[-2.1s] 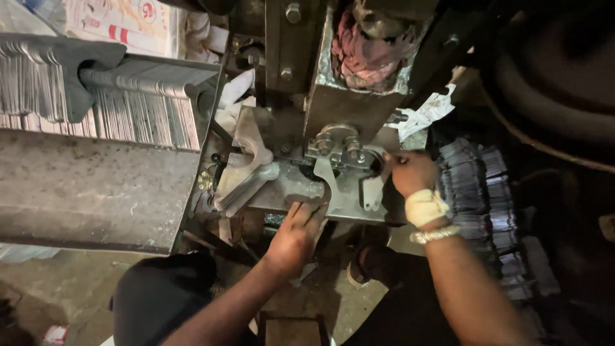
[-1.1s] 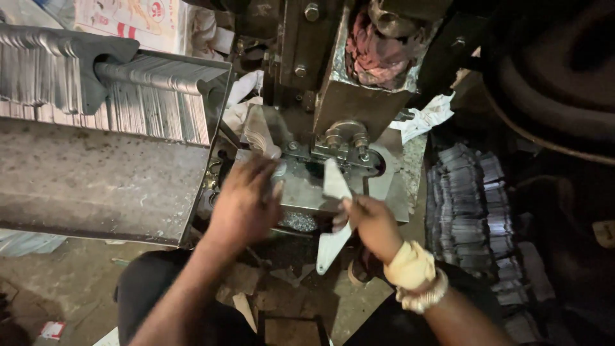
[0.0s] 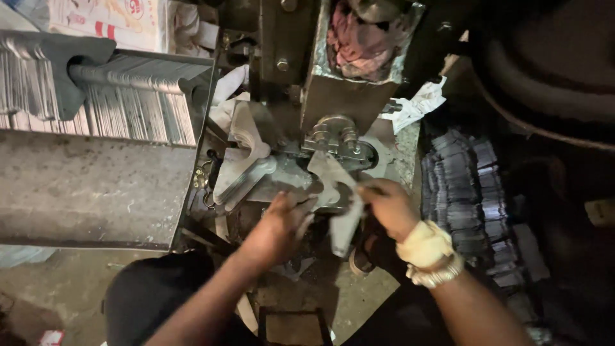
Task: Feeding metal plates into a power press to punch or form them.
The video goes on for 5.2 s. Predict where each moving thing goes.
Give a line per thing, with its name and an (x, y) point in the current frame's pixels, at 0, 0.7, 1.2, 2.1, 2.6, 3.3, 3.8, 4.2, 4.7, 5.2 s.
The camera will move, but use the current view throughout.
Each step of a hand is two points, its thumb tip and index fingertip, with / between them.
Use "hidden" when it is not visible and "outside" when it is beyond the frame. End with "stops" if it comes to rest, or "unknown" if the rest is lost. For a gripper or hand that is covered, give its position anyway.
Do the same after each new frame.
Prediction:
notched flat metal plate: (354, 204) (381, 172) (382, 163) (382, 163) (382, 163) hidden hidden hidden hidden hidden
notched flat metal plate: (328, 191) (332, 188) (327, 187) (330, 188) (339, 196) (381, 171) (383, 165) stops
notched flat metal plate: (258, 150) (258, 150) (258, 150) (254, 149) (278, 157) (331, 185) (329, 189) (332, 207) (329, 193) (339, 202)
notched flat metal plate: hidden hidden hidden hidden hidden (256, 151) (256, 151) (256, 151) (257, 151) (325, 193)
left hand: (308, 225)/(318, 201) (318, 222)/(321, 194) (323, 223)/(323, 204) (243, 174)/(242, 154) (270, 196)/(273, 174) (312, 224)/(324, 202) (320, 221)/(323, 199) (260, 181)/(253, 157) (243, 179)/(244, 157) (304, 231)/(313, 208)
right hand: (359, 188)/(355, 189) (388, 150)/(392, 146) (331, 213)/(321, 189) (330, 172)/(321, 180) (345, 190)/(339, 192) (383, 149)/(389, 145) (336, 211)/(325, 185) (333, 194)/(324, 199) (331, 176)/(322, 182) (345, 193)/(343, 192)

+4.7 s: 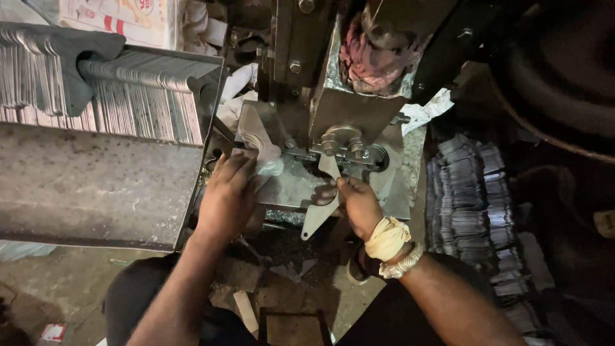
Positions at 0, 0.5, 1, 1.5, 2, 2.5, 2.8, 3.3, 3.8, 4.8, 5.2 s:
notched flat metal plate: (336, 195) (347, 205) (388, 174) (393, 167) (393, 167) (393, 167) (393, 167) hidden hidden hidden hidden
notched flat metal plate: (266, 151) (334, 196) (339, 190) (340, 190) (341, 220) (337, 194) (337, 195) (392, 191) (391, 174) (395, 167) (395, 167)
notched flat metal plate: hidden (265, 153) (265, 153) (265, 153) (265, 153) (265, 153) (273, 159) (338, 190) (339, 190) (339, 199) (335, 194)
left hand: (251, 179)/(253, 157) (311, 234)/(322, 211) (326, 223)/(329, 203) (327, 222)/(332, 200) (287, 205)/(288, 184) (249, 185)/(249, 160) (264, 186)/(265, 168) (313, 233)/(327, 209) (313, 238)/(329, 202) (250, 183)/(245, 158) (245, 184)/(246, 162)
right hand: (340, 178)/(330, 183) (353, 195)/(351, 194) (396, 153)/(399, 149) (359, 198)/(355, 180) (336, 221)/(336, 226) (336, 175)/(328, 185) (337, 176)/(327, 186) (392, 192)/(391, 192) (399, 152)/(406, 142) (343, 185)/(334, 192) (337, 178)/(327, 184)

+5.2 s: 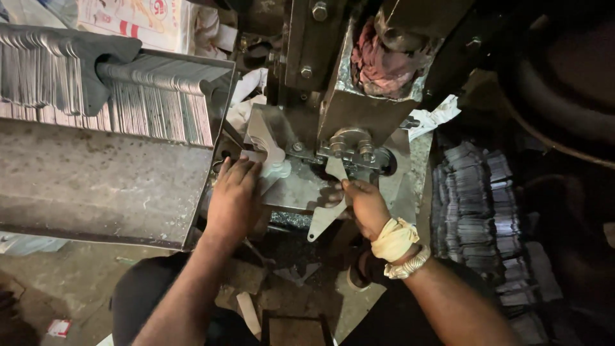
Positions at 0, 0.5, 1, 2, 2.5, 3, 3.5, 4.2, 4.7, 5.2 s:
notched flat metal plate: (342, 197) (348, 203) (402, 177) (404, 172) (404, 172) (404, 172) hidden hidden hidden hidden
notched flat metal plate: (272, 156) (338, 191) (348, 195) (341, 221) (343, 201) (339, 204) (409, 187) (404, 173) stops
notched flat metal plate: hidden (278, 157) (278, 157) (278, 157) (275, 155) (337, 194) (351, 195) (351, 196) (349, 229) (343, 202)
left hand: (255, 184)/(257, 163) (318, 237)/(327, 220) (329, 229)/(338, 208) (309, 214)/(307, 196) (259, 184)/(257, 165) (308, 238)/(322, 217) (326, 231)/(337, 209) (326, 231)/(337, 205) (292, 203)/(290, 182) (256, 188)/(259, 166)
right hand: (344, 181)/(335, 187) (356, 196)/(351, 199) (411, 171)/(410, 169) (349, 228)/(346, 215) (346, 183)/(336, 191) (348, 189)/(343, 194) (419, 173)/(418, 172) (384, 196)/(379, 185) (343, 223)/(340, 220) (343, 180)/(338, 191)

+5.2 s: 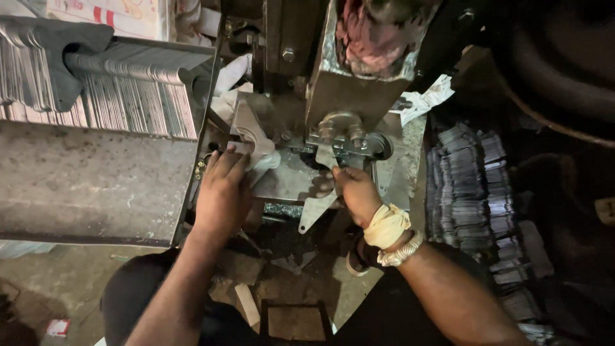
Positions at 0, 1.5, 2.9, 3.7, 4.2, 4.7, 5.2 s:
notched flat metal plate: (335, 189) (401, 155) (401, 155) hidden hidden hidden hidden
notched flat metal plate: (262, 147) (341, 183) (338, 190) (396, 158) stops
notched flat metal plate: hidden (264, 149) (290, 167) (339, 184) (336, 185) (342, 221) (335, 189)
left hand: (245, 179)/(247, 156) (324, 217)/(331, 193) (271, 197)/(276, 176) (325, 219)/(328, 194) (324, 219)/(325, 195) (289, 210)/(293, 182) (242, 182)/(243, 158)
right hand: (335, 167)/(331, 178) (379, 166)/(382, 156) (338, 169)/(327, 177) (402, 143)/(405, 142) (362, 188)/(361, 171) (337, 221)/(333, 216) (337, 172)/(328, 180)

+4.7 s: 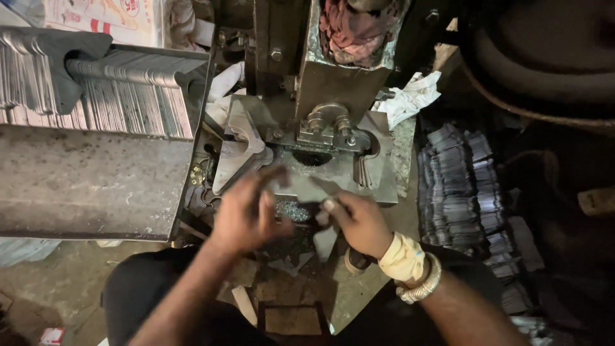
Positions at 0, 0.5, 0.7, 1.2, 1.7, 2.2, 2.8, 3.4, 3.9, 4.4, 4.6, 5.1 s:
notched flat metal plate: (332, 209) (326, 182) (326, 182) (353, 192) (379, 154) (388, 154) (388, 154) (388, 154) (388, 154) hidden hidden hidden
notched flat metal plate: (254, 146) (253, 144) (259, 146) (326, 181) (327, 173) (326, 177) (328, 193) (327, 184) (372, 186) (384, 159) stops
notched flat metal plate: hidden hidden hidden (254, 145) (254, 145) (254, 145) (254, 145) (265, 149) (333, 181) (330, 178) (331, 178) (323, 198)
left hand: (281, 196)/(285, 170) (237, 174)/(237, 152) (243, 178)/(249, 151) (305, 214)/(316, 190) (306, 218)/(318, 190) (311, 210)/(317, 186) (245, 182)/(233, 150) (250, 181)/(256, 157) (312, 214)/(317, 190) (319, 211)/(320, 187) (315, 213)/(320, 186) (311, 214)/(313, 190)
right hand: (327, 208)/(324, 204) (327, 166)/(319, 173) (326, 165)/(317, 173) (361, 183)/(362, 182) (383, 135)/(386, 131) (334, 198)/(324, 172) (334, 176)/(323, 184) (328, 167)/(319, 173) (379, 180)/(381, 180) (384, 138)/(388, 132) (382, 149)/(387, 138) (328, 211)/(322, 195)

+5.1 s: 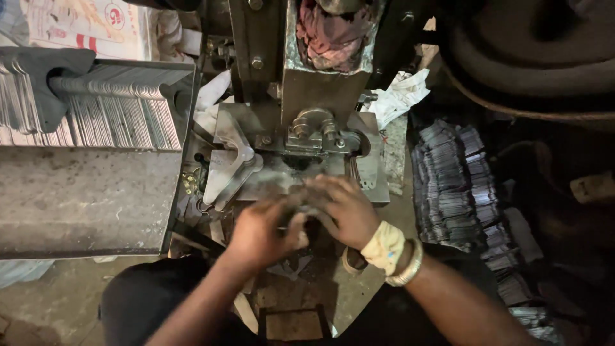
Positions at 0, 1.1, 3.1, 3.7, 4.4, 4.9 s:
notched flat metal plate: (309, 199) hidden (272, 168) (299, 223) (310, 185) (311, 186)
right hand: (315, 212)/(307, 196) (303, 178)/(297, 174) (284, 178)/(281, 186) (295, 212)/(294, 222) (309, 164)/(303, 174) (311, 165)/(304, 172)

